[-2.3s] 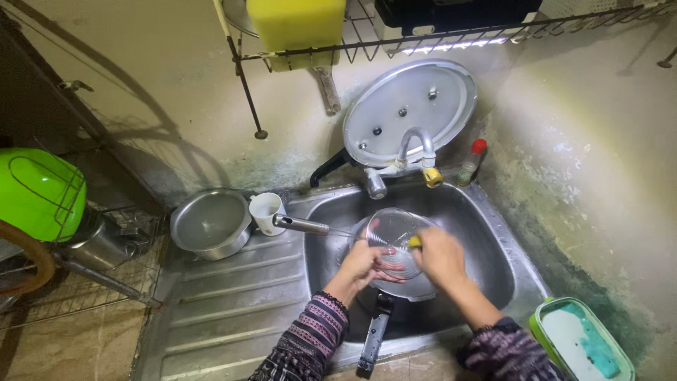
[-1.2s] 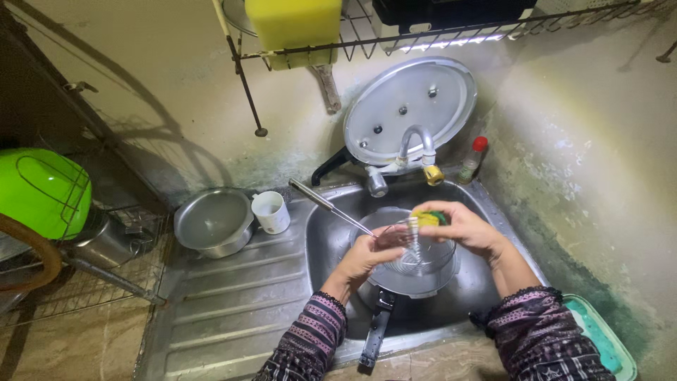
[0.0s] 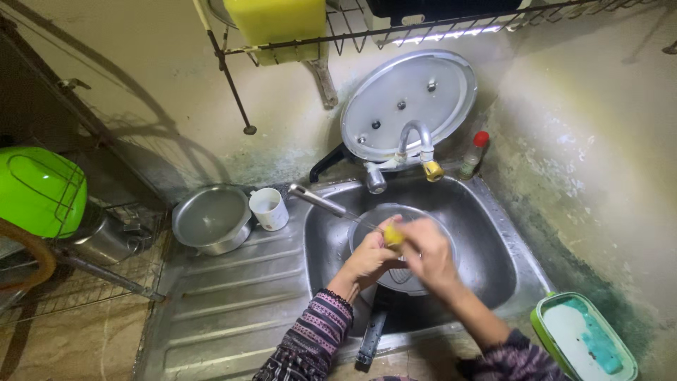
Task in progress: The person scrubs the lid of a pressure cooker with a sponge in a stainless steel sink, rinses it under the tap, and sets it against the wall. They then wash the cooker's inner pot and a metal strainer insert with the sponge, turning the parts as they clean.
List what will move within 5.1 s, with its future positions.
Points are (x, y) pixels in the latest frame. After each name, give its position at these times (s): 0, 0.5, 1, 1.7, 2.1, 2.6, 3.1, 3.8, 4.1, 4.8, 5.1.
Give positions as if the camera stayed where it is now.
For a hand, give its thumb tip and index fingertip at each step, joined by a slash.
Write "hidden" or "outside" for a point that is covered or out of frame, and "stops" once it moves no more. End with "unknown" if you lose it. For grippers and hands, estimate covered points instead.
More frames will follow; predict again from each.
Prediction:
wire skimmer strainer with metal handle: (376, 229) (381, 230) (385, 232) (395, 239) (391, 237) (381, 245) (378, 242) (386, 230) (398, 232) (392, 235) (406, 234)
yellow and green sponge: (394, 236) (386, 246) (392, 248) (413, 218) (423, 223) (413, 237) (398, 234) (388, 243) (431, 226) (422, 241) (447, 217)
left hand: (401, 252)/(401, 215) (402, 256)/(406, 219) (405, 261)/(414, 226) (412, 261)/(413, 222) (391, 255)/(390, 217) (373, 236)/(378, 215) (366, 228)/(375, 212) (372, 221)/(376, 203) (386, 224)/(391, 208) (376, 220)/(380, 206) (389, 224)/(395, 212)
right hand: (402, 243)/(397, 227) (389, 249)/(387, 235) (393, 251)/(393, 235) (412, 222)/(412, 211) (422, 223)/(425, 207) (409, 238)/(415, 225) (400, 240)/(400, 227) (394, 253)/(391, 243) (435, 218)/(438, 209) (414, 260)/(425, 231) (439, 219)/(444, 204)

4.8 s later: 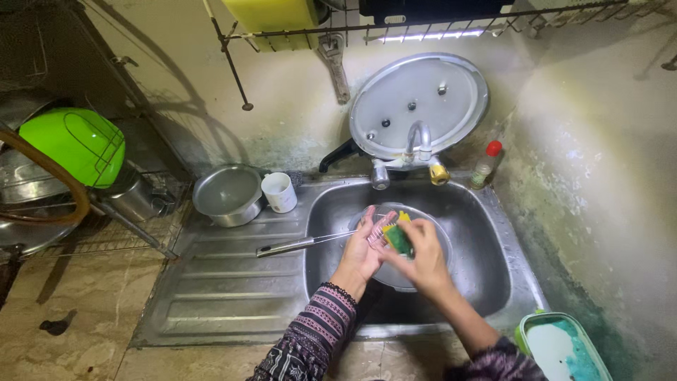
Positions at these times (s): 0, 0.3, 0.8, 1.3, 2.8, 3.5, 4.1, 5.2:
wire skimmer strainer with metal handle: (381, 230) (392, 230) (393, 231) (394, 244) (412, 215) (404, 214) (397, 219) (397, 223)
yellow and green sponge: (399, 235) (429, 217) (428, 215) (404, 211) (450, 203) (437, 190) (409, 189) (426, 192)
left hand: (367, 214)/(374, 202) (377, 218)/(387, 208) (381, 223)/(388, 208) (392, 237)/(403, 217) (390, 237)/(395, 242) (398, 232)/(408, 210) (400, 241)/(407, 218) (396, 246)/(404, 218)
right hand: (388, 252)/(403, 226) (420, 218)/(428, 204) (426, 216)/(426, 202) (408, 213)/(407, 206) (453, 207)/(457, 197) (435, 192)/(439, 181) (411, 194)/(414, 184) (420, 195)/(422, 184)

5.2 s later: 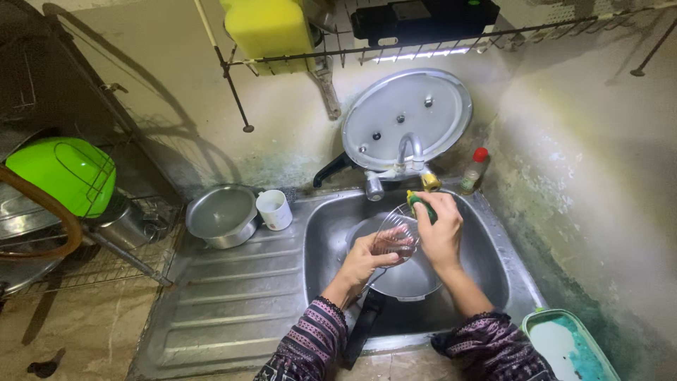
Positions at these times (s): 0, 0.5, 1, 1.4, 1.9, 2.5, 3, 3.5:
wire skimmer strainer with metal handle: (396, 235) (390, 226) (392, 230) (383, 240) (397, 222) (392, 247) (404, 241) (423, 236)
yellow and green sponge: (421, 204) (419, 205) (409, 193) (384, 209) (410, 256) (393, 217) (436, 234) (462, 236)
left hand: (396, 258)/(402, 230) (392, 246)/(396, 216) (391, 252)/(398, 226) (394, 253)/(401, 234) (395, 240)/(402, 211) (399, 253)/(409, 228) (398, 249)/(420, 232) (383, 252)/(397, 233)
right hand: (416, 207)/(417, 196) (420, 206)/(420, 199) (415, 197)/(412, 192) (395, 219)/(389, 209) (416, 246)/(412, 245) (404, 221)/(396, 215) (447, 222)/(436, 226) (460, 230)/(462, 227)

